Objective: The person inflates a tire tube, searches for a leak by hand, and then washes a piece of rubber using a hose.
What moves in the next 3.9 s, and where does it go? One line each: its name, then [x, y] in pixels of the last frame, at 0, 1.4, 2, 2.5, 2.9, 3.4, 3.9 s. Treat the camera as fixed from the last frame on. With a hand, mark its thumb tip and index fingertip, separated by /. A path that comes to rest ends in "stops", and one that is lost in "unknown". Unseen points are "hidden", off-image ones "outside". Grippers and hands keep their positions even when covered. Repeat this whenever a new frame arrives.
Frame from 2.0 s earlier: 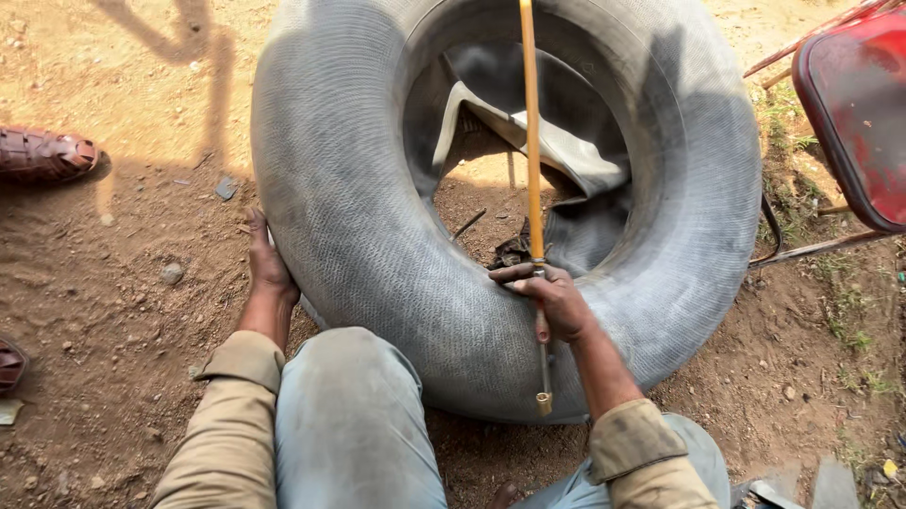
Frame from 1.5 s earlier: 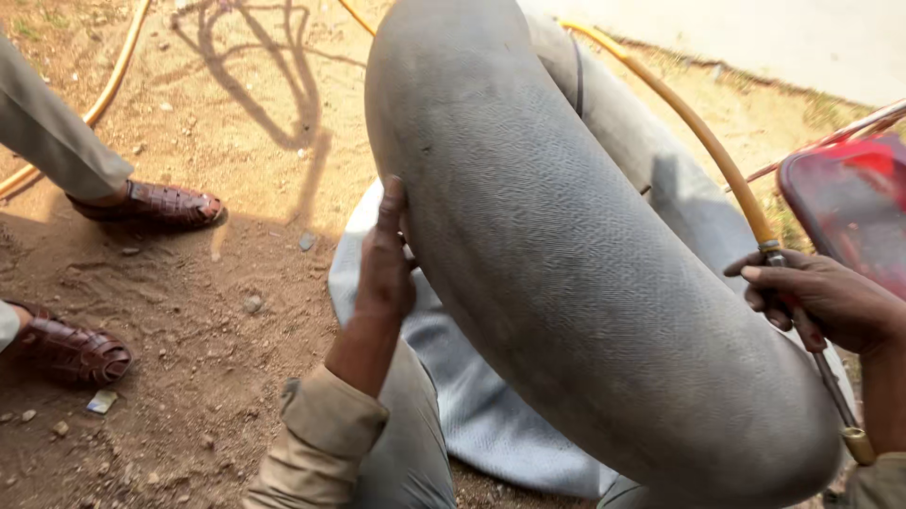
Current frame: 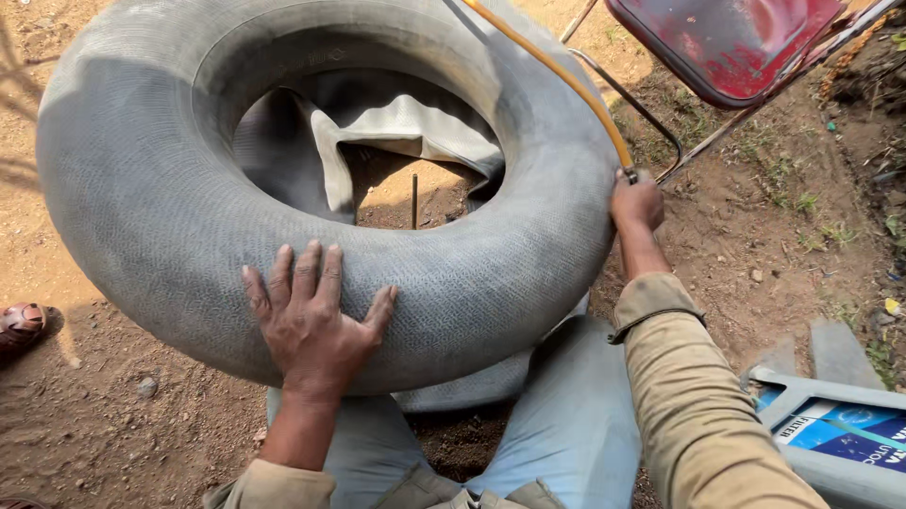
inflated gray inner tube: [340, 254] [313, 206] [323, 215] [324, 162] [334, 35] [350, 18] [424, 92]
yellow air hose with metal nozzle: [623, 153] [373, 177] [71, 286] [216, 346] stops
left hand: [393, 291]/[333, 254] [333, 202]/[317, 186] [103, 281]/[56, 308] [212, 283]/[279, 253] [242, 150]/[269, 139] [329, 115]/[289, 110] [417, 206]/[354, 121]
right hand: [618, 171]/[625, 177] [386, 214]/[395, 205] [456, 258]/[435, 260] [514, 235]/[460, 230] [529, 137]/[481, 131] [490, 93]/[447, 91] [486, 119]/[441, 118]

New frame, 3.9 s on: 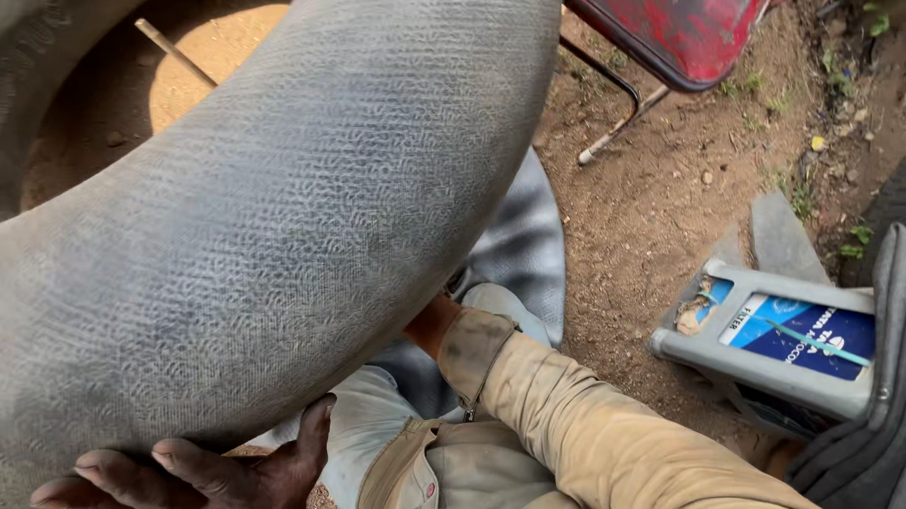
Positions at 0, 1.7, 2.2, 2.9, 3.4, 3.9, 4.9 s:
inflated gray inner tube: [283, 240] hidden hidden [58, 347] [226, 279] [159, 269] [121, 300]
small wooden splinter: hidden hidden hidden hidden [420, 412] [388, 398] [347, 443]
right hand: [393, 196]/[334, 201] [483, 202]/[475, 205] [548, 231]/[558, 245] [620, 149]/[623, 144] [444, 415]/[431, 396] [411, 407]/[401, 390] [373, 428]/[337, 454]

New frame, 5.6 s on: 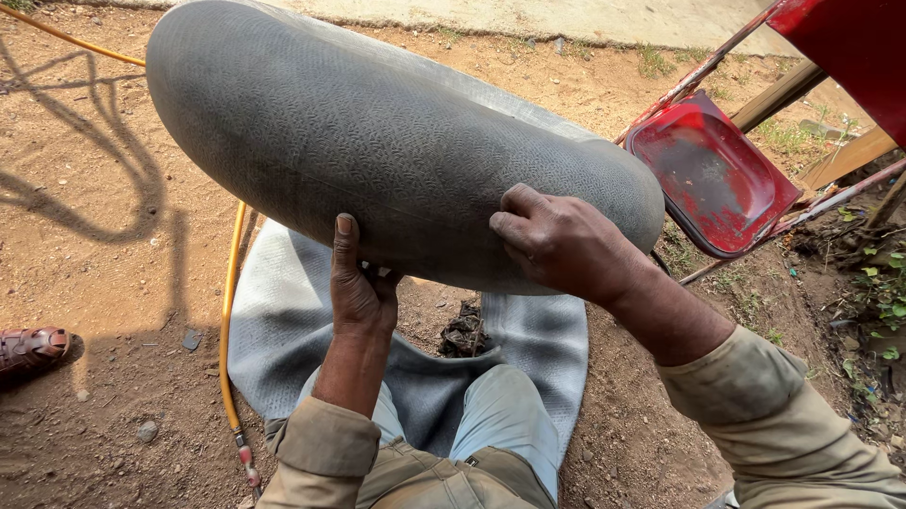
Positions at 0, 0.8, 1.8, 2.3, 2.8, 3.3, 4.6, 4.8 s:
inflated gray inner tube: [396, 156] [399, 154] [413, 169] [403, 212] [350, 261] [542, 187] [695, 185] [670, 208]
small wooden splinter: hidden hidden [489, 227] [457, 292] [350, 385] [618, 284] hidden hidden
left hand: [346, 232]/[360, 221] [344, 228]/[351, 224] [356, 235]/[362, 223] [266, 291]/[333, 266] [184, 324]/[221, 280] [491, 144]/[463, 98] [610, 244]/[611, 194] [496, 297]/[474, 275]
right hand: [504, 239]/[500, 228] [491, 231]/[485, 215] [499, 242]/[494, 217] [630, 256]/[646, 252] [571, 301]/[574, 279] [613, 330]/[601, 314] [801, 264]/[792, 245] [805, 257]/[809, 247]

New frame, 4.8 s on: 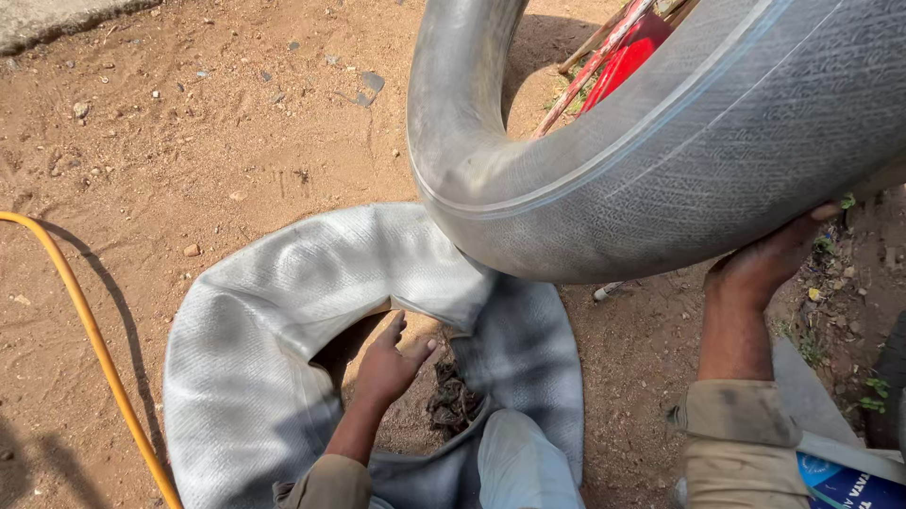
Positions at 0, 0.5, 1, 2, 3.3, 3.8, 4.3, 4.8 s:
inflated gray inner tube: [623, 177] [470, 287] stops
deflated gray inner tube: [269, 368] [269, 368] [269, 368] outside outside outside outside outside
yellow air hose with metal nozzle: [149, 460] [149, 460] [149, 460] [91, 423] [488, 254] [469, 323] [475, 315] [473, 309]
left hand: [433, 344]/[397, 311] outside outside outside [362, 483]/[308, 451] [381, 478]/[400, 495] [410, 495]/[410, 495] [418, 482]/[406, 495]
right hand: [824, 222]/[815, 174] [553, 308]/[555, 301] [411, 506]/[409, 437] [357, 441]/[367, 410] [496, 382]/[507, 394] [523, 444]/[509, 447] [542, 404]/[519, 415] [524, 398]/[507, 409]

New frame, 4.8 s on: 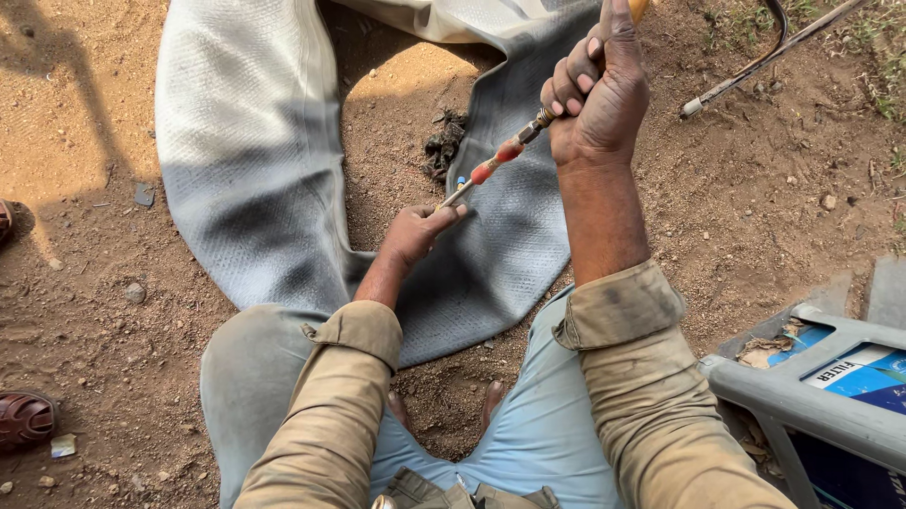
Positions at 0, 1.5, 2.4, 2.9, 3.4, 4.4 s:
yellow air hose with metal nozzle: [566, 96] [479, 91] [468, 144] [492, 143] stops
left hand: [463, 212]/[445, 231] [428, 226]/[413, 238] [422, 237]/[415, 238] stops
right hand: [631, 13]/[601, 58] [452, 101]/[458, 125] [429, 156]/[446, 197] [454, 153]/[468, 191] [449, 154]/[463, 192] [447, 150]/[467, 191]

